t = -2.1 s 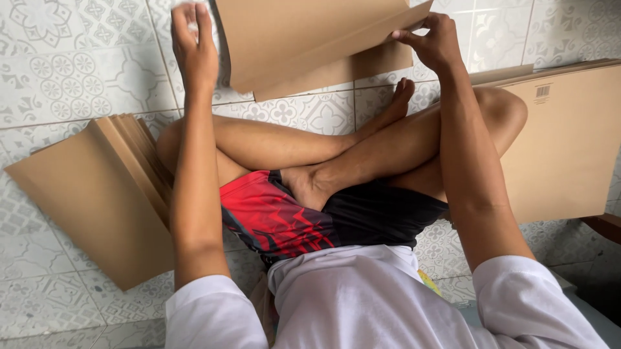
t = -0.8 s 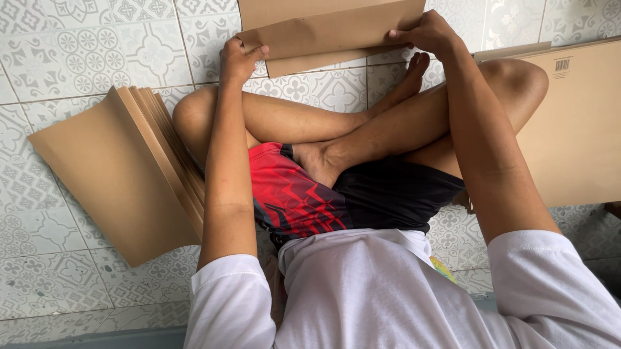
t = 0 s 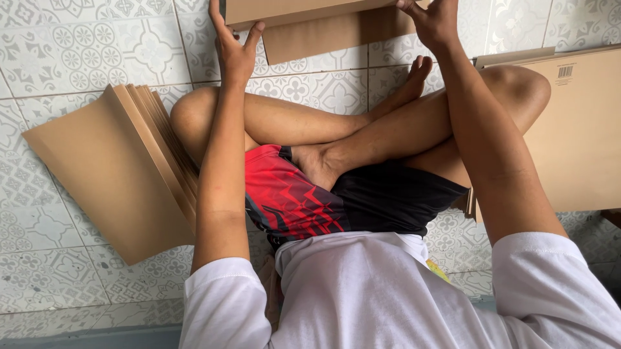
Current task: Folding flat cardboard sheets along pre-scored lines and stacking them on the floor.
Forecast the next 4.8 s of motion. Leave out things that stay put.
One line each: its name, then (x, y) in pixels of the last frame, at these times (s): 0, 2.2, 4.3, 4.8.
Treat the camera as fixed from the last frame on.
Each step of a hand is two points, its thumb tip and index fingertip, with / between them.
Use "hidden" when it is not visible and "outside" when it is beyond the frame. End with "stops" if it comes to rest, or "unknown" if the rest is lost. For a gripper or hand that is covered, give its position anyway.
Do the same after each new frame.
brown cardboard sheet: (320, 7) (318, 20) (317, 26) (316, 28)
left hand: (264, 27)/outside (292, 47)/(278, 5) (253, 40)/(220, 14) (247, 44)/(212, 12)

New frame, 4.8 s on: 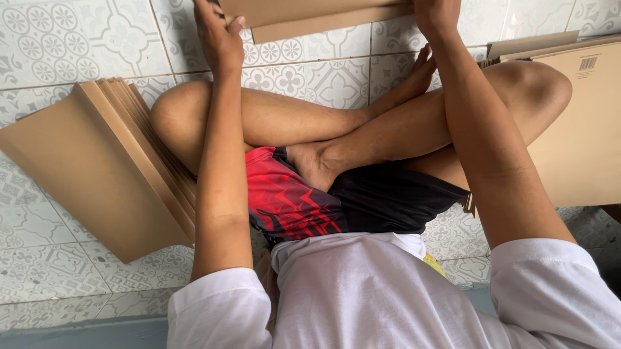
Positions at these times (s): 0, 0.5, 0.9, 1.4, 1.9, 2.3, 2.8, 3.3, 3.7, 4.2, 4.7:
brown cardboard sheet: (318, 7) (322, 3) (337, 7) (334, 4) outside outside outside outside outside stops
left hand: (239, 25)/outside (260, 39)/outside (280, 42)/(295, 14) (261, 41)/(290, 4) (279, 20)/outside (279, 20)/outside (276, 10)/(275, 5) (291, 21)/outside (289, 23)/outside (257, 13)/outside (288, 17)/outside

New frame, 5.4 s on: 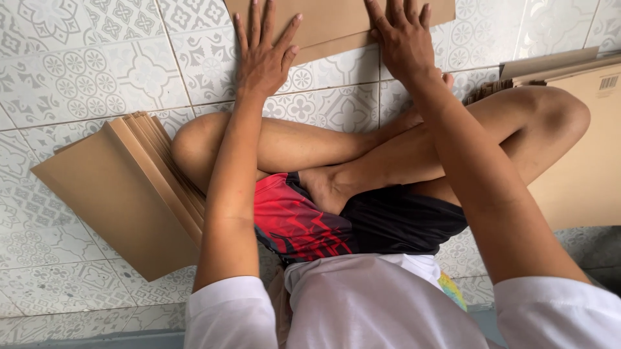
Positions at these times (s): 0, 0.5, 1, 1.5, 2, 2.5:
brown cardboard sheet: (332, 15) (311, 26) (316, 25) (322, 18) (318, 7) (340, 30)
left hand: (300, 46)/(300, 14) (358, 47)/(347, 11) (277, 62)/(256, 28) (283, 65)/(262, 30) (284, 69)/(271, 37) (365, 116)/(368, 98)
right hand: (374, 27)/outside (369, 31)/(364, 2) (366, 26)/(366, 5) (339, 58)/(348, 5) (430, 35)/outside (396, 41)/(426, 15)

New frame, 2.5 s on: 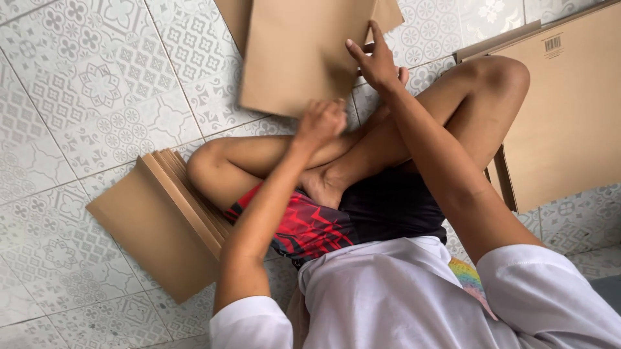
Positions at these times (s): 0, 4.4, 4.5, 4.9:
brown cardboard sheet: (303, 47) (299, 30) (301, 38) (307, 37)
left hand: (340, 112)/(339, 96) (267, 70)/(250, 54) (269, 71)/(251, 56) (266, 81)/(246, 72)

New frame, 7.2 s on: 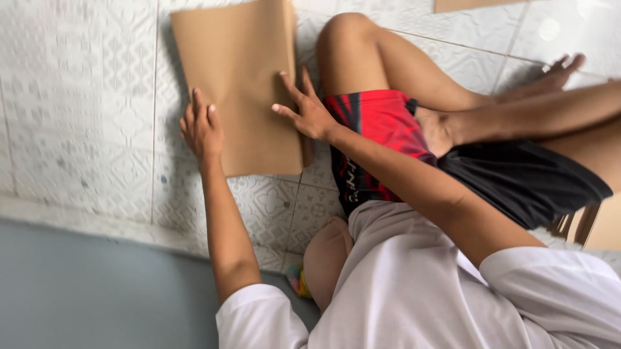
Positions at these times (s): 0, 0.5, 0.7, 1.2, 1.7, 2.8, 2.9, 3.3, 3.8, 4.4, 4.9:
brown cardboard sheet: (475, 3) (475, 3) outside outside outside outside outside outside outside outside outside
left hand: (215, 112)/(199, 95) outside (473, 2)/outside outside outside (443, 16)/outside (441, 17)/(424, 3) (457, 17)/(448, 5) (464, 20)/(459, 8) (433, 31)/(419, 6) (446, 19)/outside

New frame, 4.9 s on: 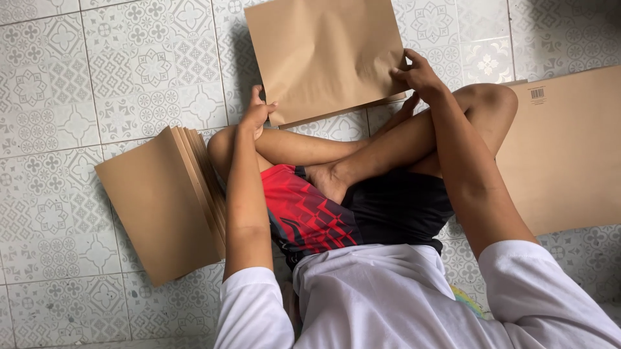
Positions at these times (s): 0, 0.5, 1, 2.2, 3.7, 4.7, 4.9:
brown cardboard sheet: (326, 50) (323, 48) (321, 65) (324, 68) (321, 64) (323, 77) (321, 75)
left hand: (274, 106)/(264, 88) (271, 101)/(266, 87) (273, 104)/(261, 79) (274, 96)/(270, 84) (284, 90)/(287, 85) (297, 109)/(303, 93) (295, 105)/(302, 91)
right hand: (393, 72)/(394, 52) (396, 63)/(395, 47) (386, 84)/(382, 48) (379, 67)/(378, 56) (365, 72)/(352, 60) (355, 88)/(343, 75) (353, 104)/(341, 82)

